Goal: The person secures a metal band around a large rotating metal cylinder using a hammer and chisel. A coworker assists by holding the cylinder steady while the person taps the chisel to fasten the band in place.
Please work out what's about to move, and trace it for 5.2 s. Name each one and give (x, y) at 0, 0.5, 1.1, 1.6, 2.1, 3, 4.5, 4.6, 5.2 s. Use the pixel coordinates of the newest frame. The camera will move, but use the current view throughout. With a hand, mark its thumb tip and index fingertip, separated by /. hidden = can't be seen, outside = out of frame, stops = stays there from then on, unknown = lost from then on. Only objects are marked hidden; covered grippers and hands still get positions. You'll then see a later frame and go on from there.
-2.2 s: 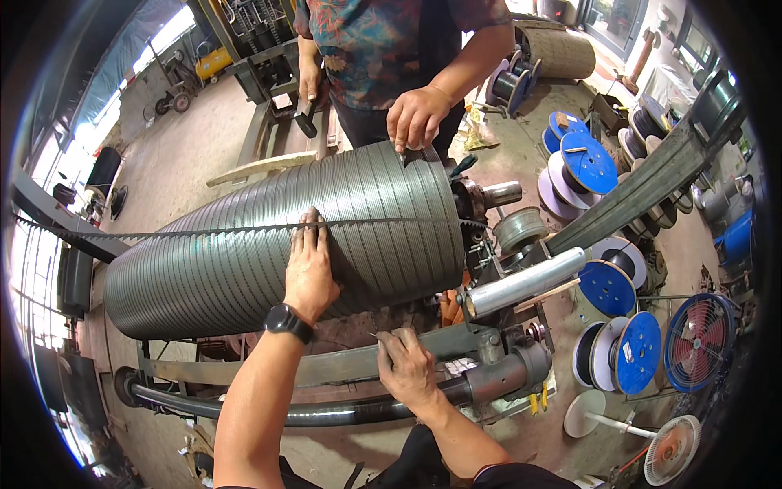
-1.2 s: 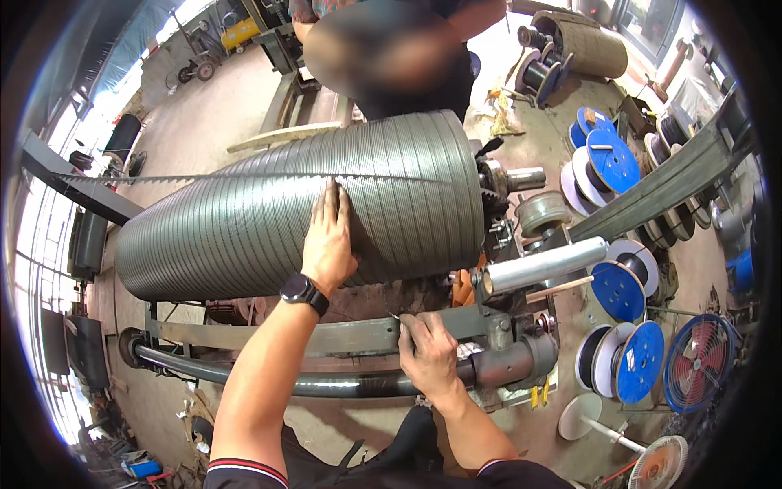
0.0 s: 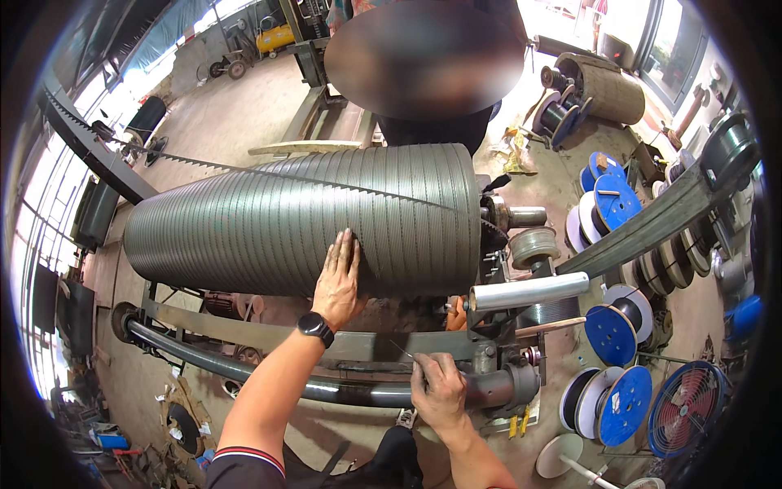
large band-wrapped metal cylinder: (308, 222) (314, 218) (319, 217) (316, 213) (325, 212) (333, 209) (331, 217) stops
small thin metal chisel: (404, 352) (395, 351) (419, 278) (441, 246) (460, 217) hidden hidden hidden (451, 243)
left hand: (365, 293)/(354, 239) (351, 269)/(349, 210) (345, 258)/(350, 202) (346, 252)/(352, 203) (340, 248)/(350, 210) (339, 259)/(348, 219) stops
right hand: (416, 368)/(417, 356) (401, 363)/(402, 352) (421, 287)/(428, 276) (469, 196)/(470, 196) (458, 222)/(463, 215) (442, 220)/(447, 221) (450, 245)/(454, 247) (451, 240)/(455, 247) (448, 253)/(452, 247)

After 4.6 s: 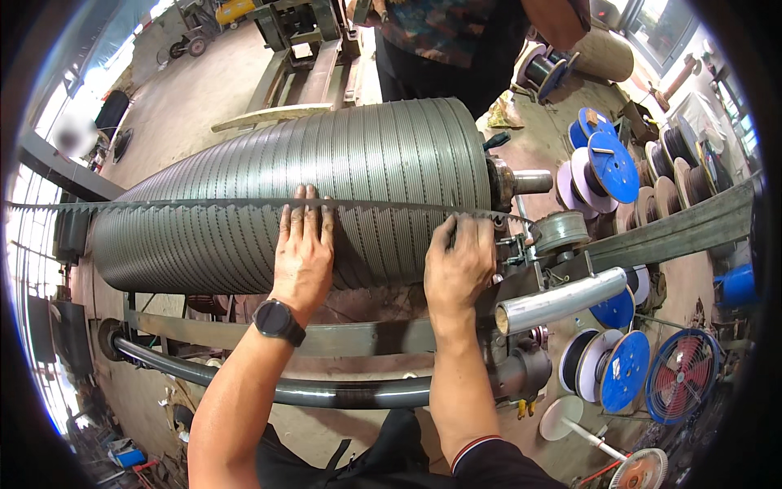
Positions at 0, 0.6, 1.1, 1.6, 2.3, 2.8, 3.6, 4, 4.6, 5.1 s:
small thin metal chisel: hidden (450, 222) (449, 267) (440, 271) (443, 194) (449, 226) (446, 223) (445, 273) (423, 287) (420, 284)
right hand: (451, 220)/(456, 228) (447, 235)/(451, 227) (444, 283)/(448, 276) (441, 286)/(445, 277) (439, 200)/(446, 195) (447, 243)/(449, 240) (443, 240)/(449, 228) (442, 290)/(445, 280) (426, 305)/(429, 295) (424, 302)/(425, 289)

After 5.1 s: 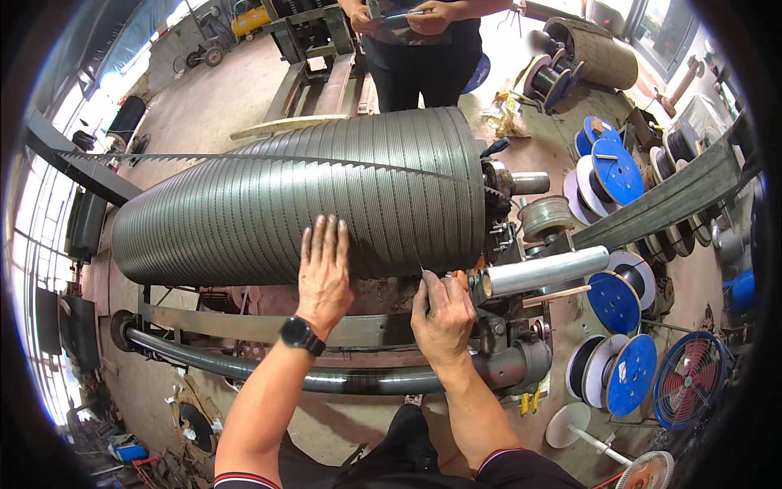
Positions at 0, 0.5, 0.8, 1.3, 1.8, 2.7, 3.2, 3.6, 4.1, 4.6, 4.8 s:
small thin metal chisel: (423, 269) (435, 234) (445, 200) (446, 203) (447, 207) (427, 285) (434, 310) (438, 327) (455, 358) (435, 358) (440, 360)
left hand: (341, 274)/(338, 222) (333, 244)/(326, 180) (329, 243)/(324, 192) (328, 250)/(329, 207) (329, 252)/(333, 208) (331, 274)/(333, 228) (329, 256)/(323, 198) (333, 256)/(329, 212) (330, 253)/(326, 214) (338, 264)/(330, 221) (340, 276)/(330, 231)
right hand: (427, 286)/(428, 273) (434, 250)/(440, 237) (446, 207)/(452, 196) (445, 212)/(450, 204) (444, 219)/(450, 211) (430, 307)/(433, 300) (433, 329)/(438, 313) (441, 343)/(443, 329) (460, 372)/(463, 359) (440, 371)/(441, 359) (445, 372)/(445, 361)

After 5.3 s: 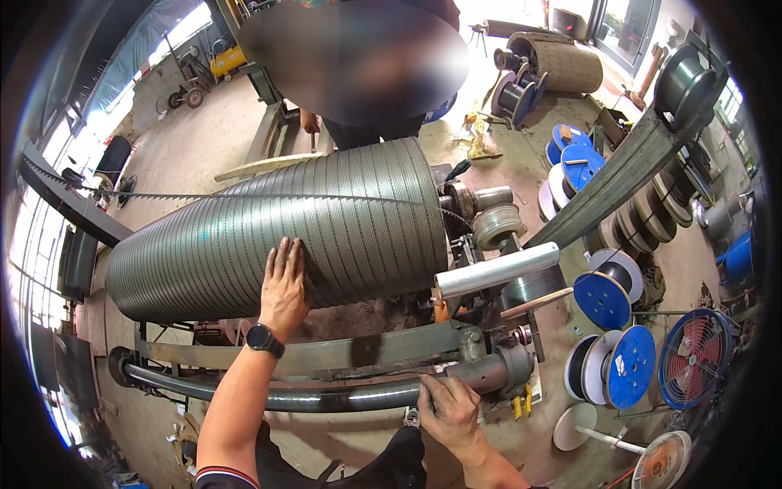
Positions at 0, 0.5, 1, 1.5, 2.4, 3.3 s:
small thin metal chisel: (419, 374) (431, 371) (438, 379) (414, 388) (407, 362) (401, 368)
left hand: (306, 289)/(300, 246) (305, 280)/(298, 235) (315, 288)/(301, 245) (315, 281)/(302, 230) (313, 279)/(298, 220) (316, 286)/(300, 228)
right hand: (425, 390)/(425, 377) (436, 386)/(435, 374) (442, 394)/(444, 383) (417, 400)/(416, 389) (413, 376)/(410, 364) (405, 382)/(403, 368)

